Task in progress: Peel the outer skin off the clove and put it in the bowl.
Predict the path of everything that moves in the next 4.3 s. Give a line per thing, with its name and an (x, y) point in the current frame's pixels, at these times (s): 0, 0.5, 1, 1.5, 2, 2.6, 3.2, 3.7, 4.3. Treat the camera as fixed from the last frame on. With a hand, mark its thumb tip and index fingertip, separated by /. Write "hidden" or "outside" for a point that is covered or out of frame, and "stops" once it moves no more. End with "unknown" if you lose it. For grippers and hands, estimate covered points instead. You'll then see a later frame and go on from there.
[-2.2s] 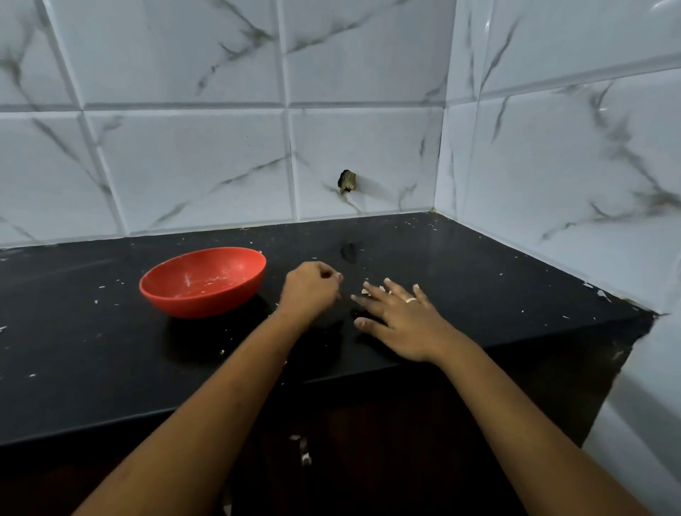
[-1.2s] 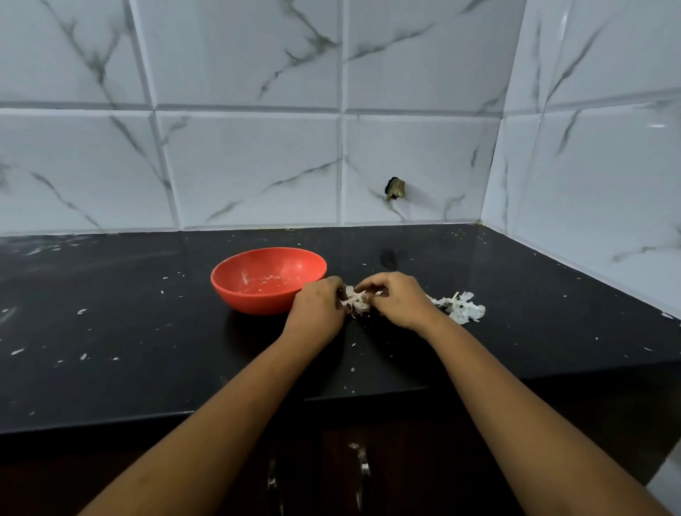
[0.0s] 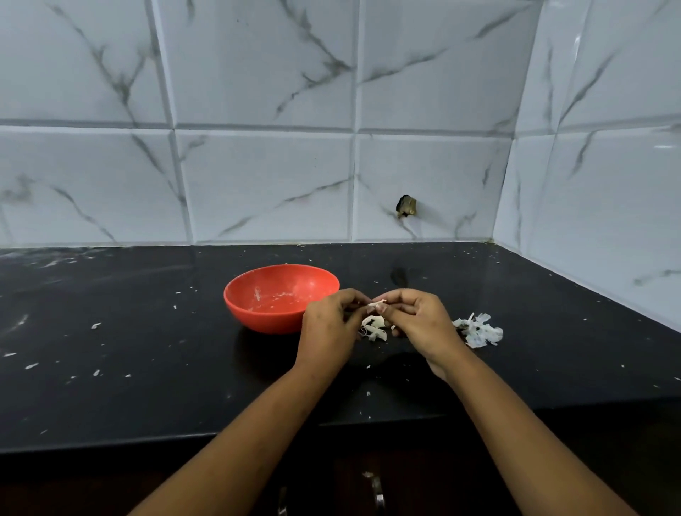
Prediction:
garlic clove: (375, 305) (373, 312) (380, 311) (381, 313) (374, 311) (380, 309) (383, 312) stops
left hand: (370, 307)/(372, 304) (370, 307)/(370, 308) (375, 309)/(372, 308) (373, 312)/(374, 313) (369, 311)/(376, 307) (373, 312)/(382, 306) (375, 309)/(381, 305) (376, 323)/(371, 333) (378, 318)/(385, 323)
right hand: (375, 305)/(370, 305) (385, 312)/(373, 319) (382, 308)/(378, 321) (383, 314)/(384, 324) (400, 314)/(388, 310) (383, 307)/(375, 309) (381, 312)/(380, 310) (379, 323)/(375, 317) (384, 317)/(381, 311)

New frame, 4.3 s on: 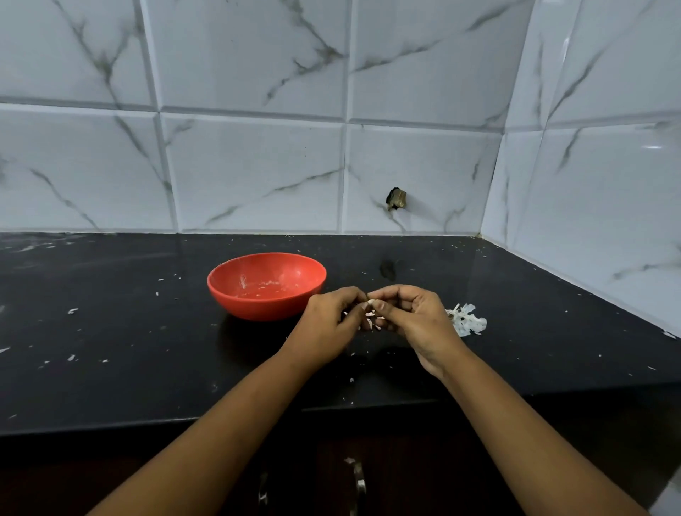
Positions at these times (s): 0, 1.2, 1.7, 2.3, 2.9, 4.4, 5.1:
garlic clove: (369, 304) (368, 301) (381, 290) (368, 302) (370, 300) (361, 313) (358, 312)
left hand: (363, 305)/(370, 311) (365, 298)/(360, 299) (366, 314)/(367, 309) (359, 301)/(367, 303) (360, 299)/(366, 305) (352, 311)/(361, 308) (351, 306)/(357, 305)
right hand: (370, 304)/(367, 298) (367, 304)/(368, 300) (383, 290)/(383, 285) (369, 301)/(365, 297) (371, 300)/(366, 296) (369, 314)/(364, 331) (365, 312)/(355, 331)

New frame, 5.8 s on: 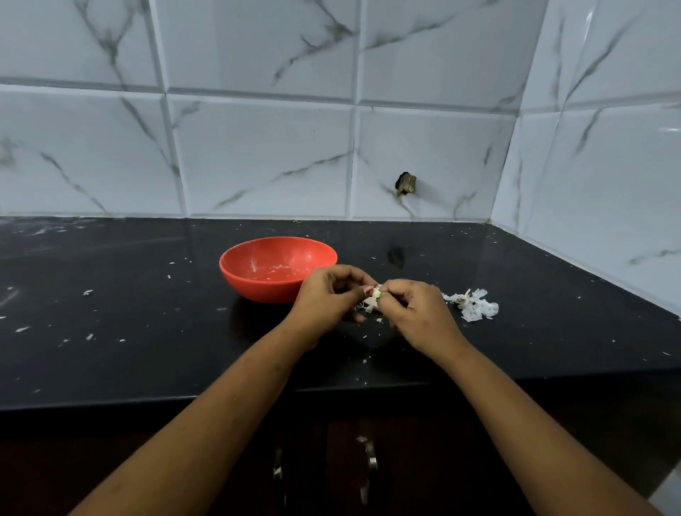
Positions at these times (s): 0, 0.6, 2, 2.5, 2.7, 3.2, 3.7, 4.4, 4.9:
garlic clove: (376, 293) (375, 284) (376, 290) (372, 287) (378, 288) (377, 290) (379, 288) (376, 289) (390, 279)
left hand: (370, 289)/(374, 287) (373, 279)/(378, 285) (368, 288)/(378, 289) (364, 284)/(371, 286) (367, 288)/(377, 292) (366, 291)/(378, 294) (371, 285)/(383, 290) (363, 286)/(375, 291) (354, 284)/(365, 290)
right hand: (378, 295)/(383, 316) (383, 290)/(385, 312) (380, 290)/(381, 290) (371, 290)/(374, 281) (375, 290)/(375, 287) (375, 291)/(374, 286) (376, 289)/(378, 284) (373, 292)/(368, 283) (388, 276)/(389, 273)

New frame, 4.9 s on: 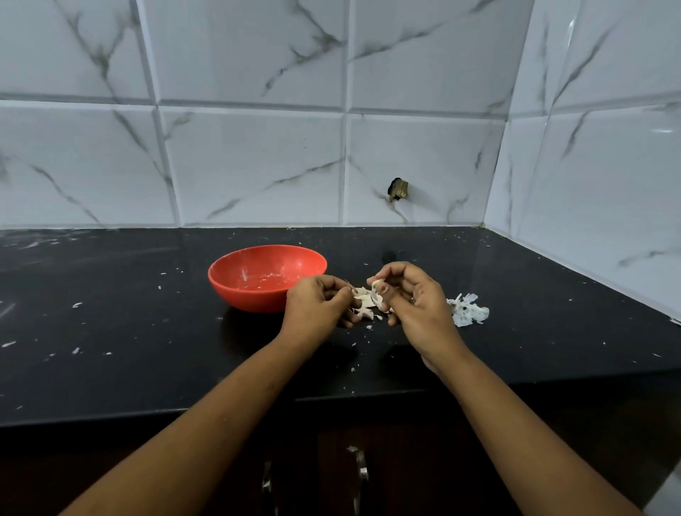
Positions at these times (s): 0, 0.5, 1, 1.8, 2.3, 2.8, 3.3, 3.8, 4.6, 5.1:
garlic clove: (378, 286) (373, 290) (369, 296) (365, 297) (361, 292) (361, 294) (364, 294) (364, 297) (334, 281) (272, 266)
left hand: (343, 292)/(353, 297) (356, 307)/(356, 302) (362, 296)/(362, 298) (359, 288)/(365, 294) (354, 292)/(364, 288) (356, 293)/(359, 290) (361, 294)/(365, 287) (361, 299)/(369, 293) (330, 280)/(336, 276) (270, 271)/(276, 266)
right hand: (376, 282)/(376, 280) (372, 293)/(374, 289) (373, 299)/(378, 295) (372, 300)/(394, 288) (388, 290)/(391, 280) (374, 300)/(362, 294) (369, 295)/(363, 293) (371, 298)/(364, 298) (388, 284)/(379, 295) (367, 280)/(348, 289)

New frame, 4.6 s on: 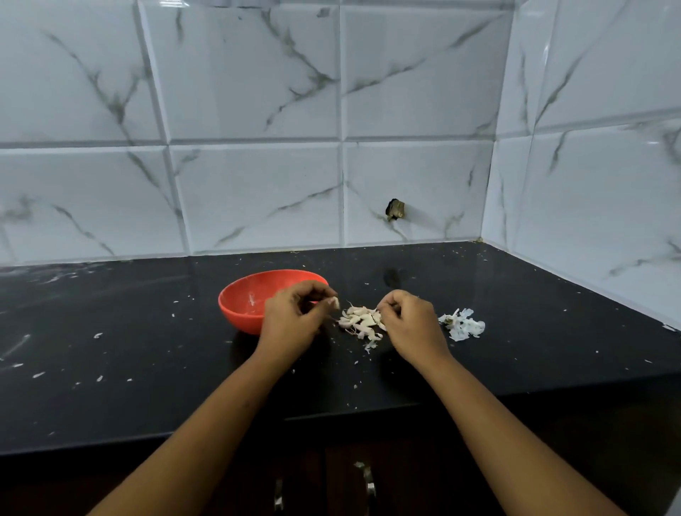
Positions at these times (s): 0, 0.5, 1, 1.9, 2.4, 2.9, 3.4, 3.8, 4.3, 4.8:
garlic clove: (334, 303) (277, 291) hidden hidden hidden hidden hidden hidden hidden hidden
garlic clove: hidden hidden hidden (368, 303) (361, 311) (362, 310) (357, 313) (357, 320) (360, 319) (368, 325)
left hand: (331, 302)/(336, 298) (275, 296)/(281, 291) (264, 283)/(287, 289) (359, 304)/(361, 300) (352, 314)/(356, 308) (359, 313)/(358, 312) (357, 317)/(355, 318) (354, 325)/(354, 325) (359, 321)/(357, 325) (347, 311)/(347, 315)
right hand: (386, 303)/(377, 314) (367, 300)/(349, 309) (343, 312)/(340, 316) (370, 299)/(361, 297) (364, 309)/(356, 306) (365, 306)/(358, 304) (359, 317)/(355, 311) (358, 324)/(356, 318) (361, 321)/(354, 318) (369, 324)/(364, 325)

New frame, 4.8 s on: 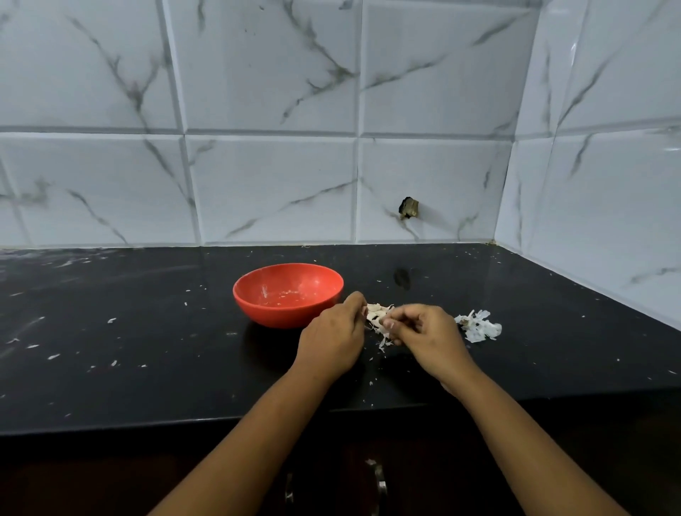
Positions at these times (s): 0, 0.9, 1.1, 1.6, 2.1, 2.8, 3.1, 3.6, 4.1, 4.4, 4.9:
garlic clove: (384, 322) (388, 346) (407, 290) (399, 339) (387, 317) (371, 312) (373, 311) (384, 308) (380, 309) (380, 316) (387, 311)
left hand: (363, 307)/(362, 312) (371, 322)/(366, 316) (372, 319)/(366, 315) (377, 320)/(370, 317) (380, 324)/(383, 331) (369, 312)/(364, 327) (371, 318)/(368, 332) (383, 314)/(373, 327) (376, 313)/(374, 311) (369, 317)/(373, 317) (377, 320)/(383, 321)
right hand: (385, 322)/(381, 322) (393, 344)/(387, 347) (406, 292)/(400, 294) (398, 342)/(394, 345) (387, 312)/(384, 310) (370, 307)/(366, 308) (371, 313)/(370, 318) (388, 302)/(379, 301) (383, 313)/(379, 304) (380, 321)/(377, 311) (388, 312)/(385, 304)

